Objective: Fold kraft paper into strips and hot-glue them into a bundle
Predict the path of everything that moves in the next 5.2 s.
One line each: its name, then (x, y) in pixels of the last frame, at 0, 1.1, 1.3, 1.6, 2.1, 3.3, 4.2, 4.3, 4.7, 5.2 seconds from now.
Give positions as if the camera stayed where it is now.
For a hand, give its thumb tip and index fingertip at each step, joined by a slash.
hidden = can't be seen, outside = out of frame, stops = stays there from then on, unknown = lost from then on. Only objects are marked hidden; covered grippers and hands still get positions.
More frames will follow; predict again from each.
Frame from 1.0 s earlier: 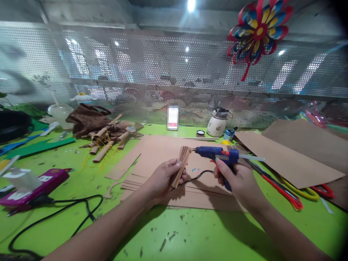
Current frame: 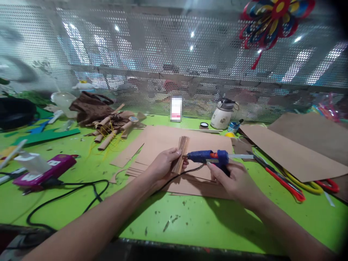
blue hot glue gun: (212, 157) (205, 167) (205, 164) (216, 151) (193, 133) (190, 139) stops
folded kraft paper strip bundle: (181, 155) (177, 150) (177, 150) (169, 146) (167, 143) (186, 158) (187, 162) (186, 162) (187, 162) (188, 157)
left hand: (183, 153)/(184, 155) (179, 148)/(182, 150) (179, 148)/(183, 151) (171, 144)/(174, 147) (169, 142)/(172, 143) (189, 153)/(196, 154) (189, 153)/(198, 156) (189, 153)/(200, 157) (191, 152)/(200, 158) (195, 159)/(198, 160)
right hand: (210, 165)/(210, 175) (205, 178)/(201, 179) (206, 175)/(206, 182) (214, 160)/(213, 173) (196, 138)/(197, 133) (193, 149)/(187, 148) (198, 146)/(196, 146) (198, 145)/(197, 146) (197, 146)/(196, 149) (196, 148)/(195, 149)

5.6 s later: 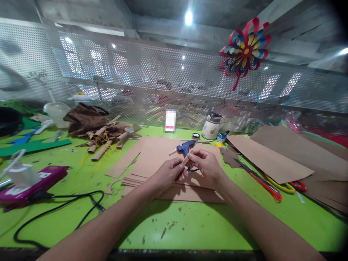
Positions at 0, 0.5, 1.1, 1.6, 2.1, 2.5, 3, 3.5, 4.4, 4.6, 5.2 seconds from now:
left hand: (190, 165)/(190, 170) (186, 167)/(190, 169) (188, 164)/(187, 169) (189, 166)/(188, 170) (191, 167)/(188, 173) (191, 168)/(189, 174) (191, 167)/(188, 174) (190, 169)/(190, 175) (188, 166)/(186, 172) (186, 165)/(185, 172) (184, 162)/(182, 166)
right hand: (191, 156)/(189, 156) (191, 156)/(189, 157) (187, 162)/(187, 159) (188, 163)/(188, 162) (190, 161)/(187, 164) (190, 167)/(186, 166) (189, 157)/(188, 164) (193, 152)/(194, 160) (196, 149)/(198, 157) (196, 149)/(198, 157) (196, 148)/(191, 150)

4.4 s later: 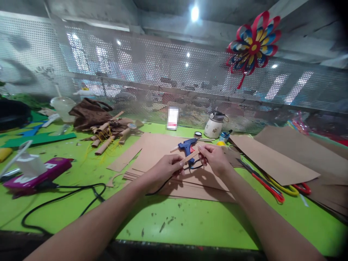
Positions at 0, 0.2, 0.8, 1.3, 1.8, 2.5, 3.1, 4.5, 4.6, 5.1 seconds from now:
left hand: (188, 163)/(186, 169) (187, 162)/(185, 169) (185, 159)/(182, 163) (189, 160)/(188, 165) (187, 159)/(183, 166) (188, 159)/(184, 167) (187, 159)/(181, 169) (190, 161)/(192, 158) (191, 161)/(193, 158) (188, 158)/(187, 161)
right hand: (197, 147)/(199, 155) (197, 147)/(198, 154) (197, 145)/(192, 147) (189, 154)/(199, 136) (188, 156)/(197, 138) (187, 155)/(195, 140) (187, 155)/(194, 142) (192, 149)/(202, 135) (190, 152)/(202, 135) (188, 154)/(197, 140)

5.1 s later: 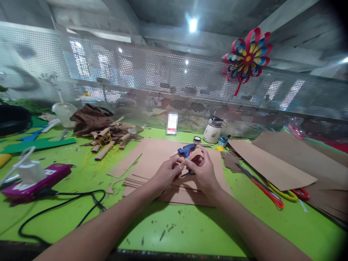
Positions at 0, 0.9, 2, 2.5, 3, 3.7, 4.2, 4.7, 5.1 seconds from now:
folded kraft paper strip bundle: (188, 159) (188, 162) (186, 163) (190, 158) (189, 153) (191, 155) (192, 151) (185, 149) (192, 157)
left hand: (188, 163)/(188, 167) (188, 164)/(187, 170) (186, 166)/(180, 174) (186, 163)/(189, 163) (182, 159)/(181, 160) (184, 161)/(183, 164) (179, 160)/(183, 158) (178, 161)/(180, 158) (186, 172)/(189, 173)
right hand: (188, 159)/(197, 146) (191, 157)/(195, 147) (191, 159)/(191, 151) (201, 152)/(198, 145) (200, 153)/(198, 143) (204, 151)/(200, 141) (216, 141)/(208, 139) (195, 151)/(191, 159) (190, 153)/(191, 165)

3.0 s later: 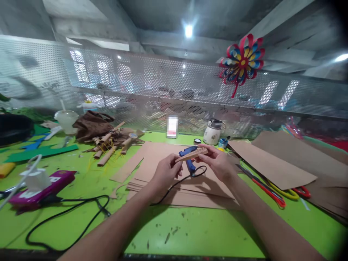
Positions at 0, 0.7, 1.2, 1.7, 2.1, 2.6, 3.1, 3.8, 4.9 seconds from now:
folded kraft paper strip bundle: (190, 155) (192, 157) (193, 154) (187, 151) (193, 159) (196, 161) (191, 175) (191, 176) (193, 170)
left hand: (183, 162)/(183, 163) (186, 163)/(185, 167) (181, 163)/(185, 161) (180, 164)/(182, 161) (189, 175)/(191, 176) (192, 175)/(192, 166) (190, 174)/(193, 178) (188, 175)/(187, 177) (191, 172)/(189, 178)
right hand: (201, 155)/(199, 146) (205, 153)/(201, 144) (216, 143)/(208, 141) (196, 153)/(193, 162) (191, 156)/(192, 167) (194, 156)/(193, 165) (193, 178)/(198, 183) (196, 175)/(198, 180) (195, 175)/(192, 174)

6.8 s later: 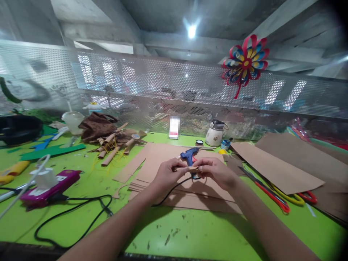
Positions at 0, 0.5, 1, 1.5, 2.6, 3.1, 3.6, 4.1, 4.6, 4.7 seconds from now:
folded kraft paper strip bundle: (189, 168) (181, 161) (180, 166) (182, 166) (189, 168) (190, 170) stops
left hand: (190, 169)/(188, 170) (187, 165)/(184, 158) (188, 165)/(187, 160) (186, 164)/(187, 164) (192, 170)/(190, 181) (193, 172)/(189, 182) (193, 172)/(194, 180) (193, 173)/(189, 182) stops
right hand: (197, 168)/(194, 168) (188, 167)/(189, 167) (184, 169)/(187, 175) (181, 173)/(182, 182) (191, 166)/(190, 160) (192, 165)/(191, 162) (190, 167)/(190, 167) (191, 163)/(193, 168) (191, 168)/(191, 163) (191, 169)/(191, 163)

